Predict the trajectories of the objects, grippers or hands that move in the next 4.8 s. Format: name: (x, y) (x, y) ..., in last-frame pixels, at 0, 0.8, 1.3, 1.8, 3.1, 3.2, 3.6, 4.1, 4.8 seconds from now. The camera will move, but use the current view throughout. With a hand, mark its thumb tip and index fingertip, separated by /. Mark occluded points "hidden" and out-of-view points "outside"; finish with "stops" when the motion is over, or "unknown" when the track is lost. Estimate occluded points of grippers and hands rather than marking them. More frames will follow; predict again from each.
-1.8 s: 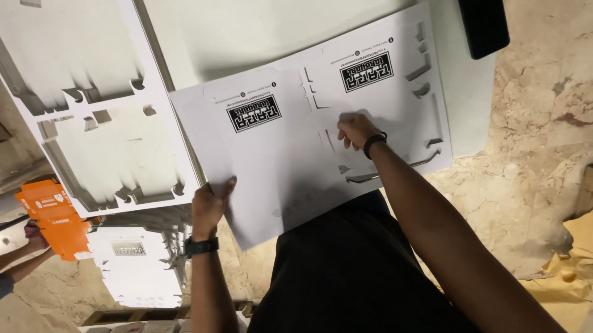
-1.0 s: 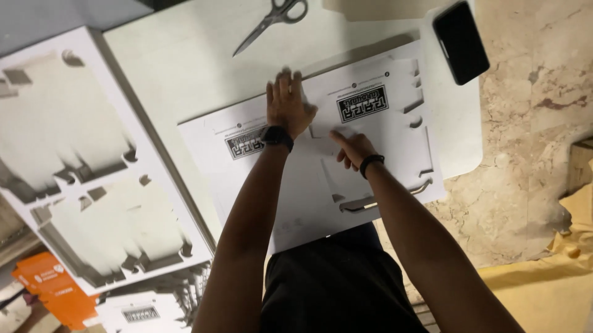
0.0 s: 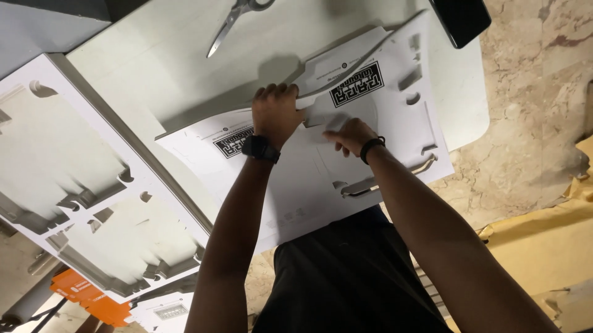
white printed box blank stack: (258, 171) (260, 165) (260, 169) (258, 165) (261, 161) stops
left hand: (296, 101)/(293, 102) (232, 195)/(209, 192) (206, 191)/(210, 201) (228, 181)/(205, 173) (281, 94)/(230, 99) (281, 95)/(230, 99) (278, 102)/(232, 100) (277, 111)/(234, 105) (265, 123)/(238, 109)
right hand: (323, 134)/(336, 149) (319, 137)/(337, 149) (318, 136)/(335, 148) (318, 136)/(335, 148) (275, 81)/(286, 62) (270, 82)/(288, 68) (260, 106)/(285, 101) (261, 131)/(286, 126) (274, 117)/(286, 105)

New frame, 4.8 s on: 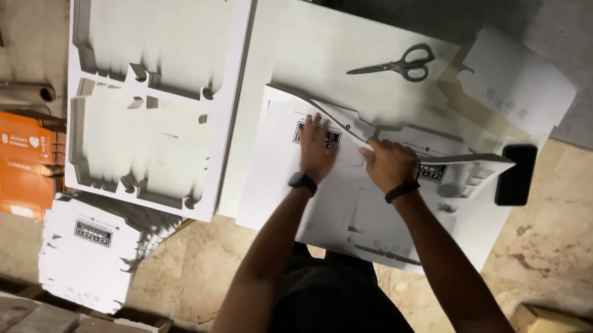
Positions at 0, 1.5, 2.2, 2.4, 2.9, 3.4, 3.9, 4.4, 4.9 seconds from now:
white die-cut cardboard sheet stack: (357, 180) (352, 170) (355, 177) (356, 178) (359, 180) (358, 183) (354, 178) (355, 176) (368, 177)
white printed box blank stack: (304, 168) (302, 165) (307, 166) (309, 167) (308, 167) (309, 169) (308, 167) (309, 164) (314, 161)
left hand: (335, 146)/(328, 121) (269, 113)/(258, 95) (266, 130)/(262, 118) (271, 141)/(267, 128) (258, 157)/(256, 134) (263, 168)/(248, 148) (265, 174)/(251, 164) (248, 206)/(237, 205) (269, 215)/(266, 221)
right hand: (362, 147)/(373, 146) (275, 117)/(277, 134) (269, 131)/(275, 144) (273, 133)/(278, 143) (274, 147)/(277, 160) (252, 176)/(261, 188) (259, 177)/(261, 188) (247, 176)/(256, 186) (288, 199)/(289, 197)

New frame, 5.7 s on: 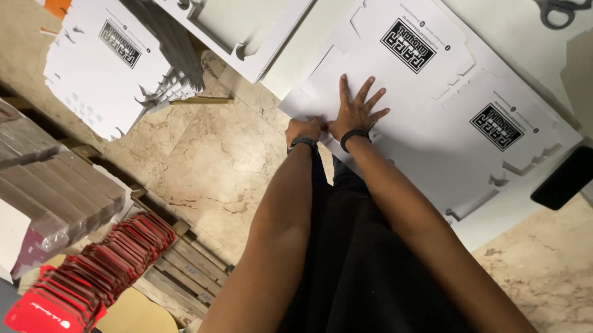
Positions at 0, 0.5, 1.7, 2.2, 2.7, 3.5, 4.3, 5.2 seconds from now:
white die-cut cardboard sheet stack: (432, 118) (429, 117) (426, 117) (425, 114) (425, 114) (418, 111) (420, 105) (423, 110)
left hand: (318, 119)/(308, 127) (313, 116)/(298, 124) (315, 116)/(298, 124) (318, 117)/(299, 125) (318, 115)/(312, 129) (312, 108)/(291, 110) (293, 102)/(271, 98) (301, 92)/(282, 94)
right hand: (329, 124)/(345, 77) (316, 121)/(343, 78) (316, 119)/(345, 75) (326, 118)/(345, 74) (311, 119)/(345, 74) (301, 99)/(346, 68) (296, 97)/(346, 62) (315, 100)/(344, 72)

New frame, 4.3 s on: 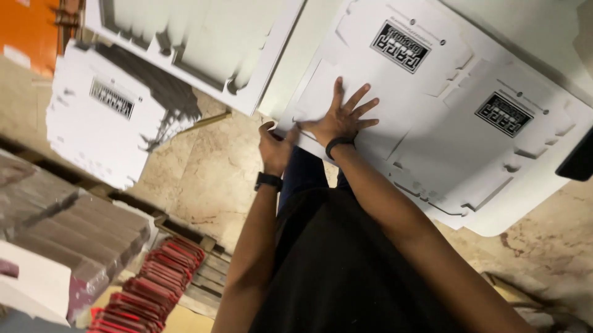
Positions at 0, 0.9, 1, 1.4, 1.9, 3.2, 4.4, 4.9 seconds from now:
white die-cut cardboard sheet stack: (426, 111) (428, 116) (429, 113) (415, 126) (409, 120) (396, 116) (415, 119) (410, 114)
left hand: (297, 128)/(273, 125) (303, 119)/(283, 121) (303, 116)/(281, 113) (359, 167)/(406, 129) (363, 165)/(406, 117) (357, 152)/(396, 118) (368, 157)/(414, 121) (386, 134)/(415, 97)
right hand: (298, 123)/(342, 79) (317, 121)/(341, 86) (358, 117)/(375, 108) (380, 188)/(364, 167) (400, 184)/(372, 172) (377, 168)/(366, 172) (388, 182)/(368, 183) (454, 216)/(451, 233)

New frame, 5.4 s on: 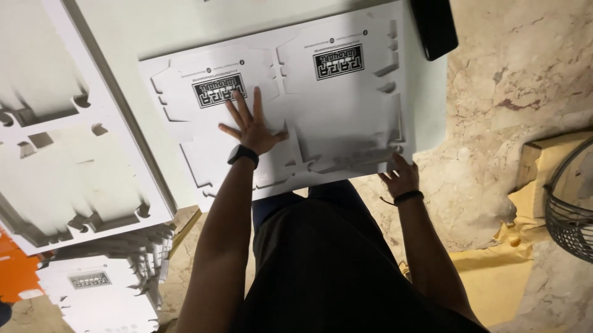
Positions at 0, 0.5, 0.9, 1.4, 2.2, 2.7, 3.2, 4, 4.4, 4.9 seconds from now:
white die-cut cardboard sheet stack: (285, 106) (290, 117) (293, 117) (294, 121) (269, 134) (290, 125) (295, 123) (266, 132) (263, 134) (305, 121)
white printed box blank stack: (229, 120) (233, 130) (235, 128) (237, 132) (236, 133) (239, 129) (240, 129) (237, 130) (235, 127) (246, 125)
left hand: (286, 136)/(256, 89) (290, 146)/(263, 101) (292, 146)/(264, 101) (290, 135)/(259, 100) (288, 135)/(261, 97) (284, 127)/(245, 83) (286, 127)/(241, 84) (279, 130)/(242, 84) (261, 141)/(246, 84) (198, 136)/(175, 124)
right hand: (394, 153)/(402, 155) (395, 160)/(395, 159) (450, 145)/(420, 147) (392, 131)/(398, 124) (334, 193)/(361, 196) (401, 153)/(410, 168) (402, 146)/(406, 154) (330, 217)/(345, 201) (380, 220)/(402, 236) (410, 148)/(417, 153)

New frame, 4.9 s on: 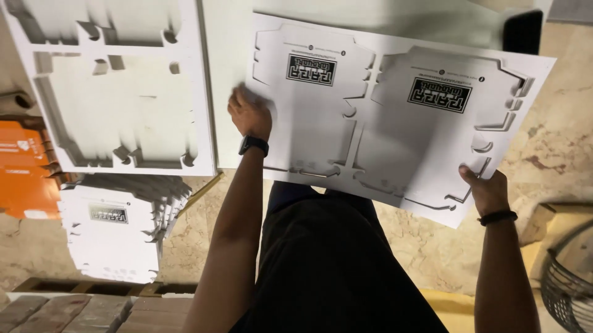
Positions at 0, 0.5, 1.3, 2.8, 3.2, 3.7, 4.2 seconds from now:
white die-cut cardboard sheet stack: (366, 116) (366, 110) (357, 108) (356, 108) (357, 112) (360, 115) (385, 124)
white printed box blank stack: (308, 104) (307, 105) (302, 108) (303, 104) (302, 106) (305, 109) (298, 116)
left hand: (256, 103)/(238, 85) (254, 95)/(253, 97) (248, 98)/(246, 98) (255, 111)/(249, 115) (253, 133)/(240, 133) (258, 151)/(256, 160) (280, 164)/(285, 170)
right hand: (461, 168)/(466, 174) (468, 141)/(483, 134) (253, 102)/(261, 116) (266, 105)/(264, 115) (306, 134)/(306, 143) (283, 187)/(287, 177) (353, 175)/(354, 182)

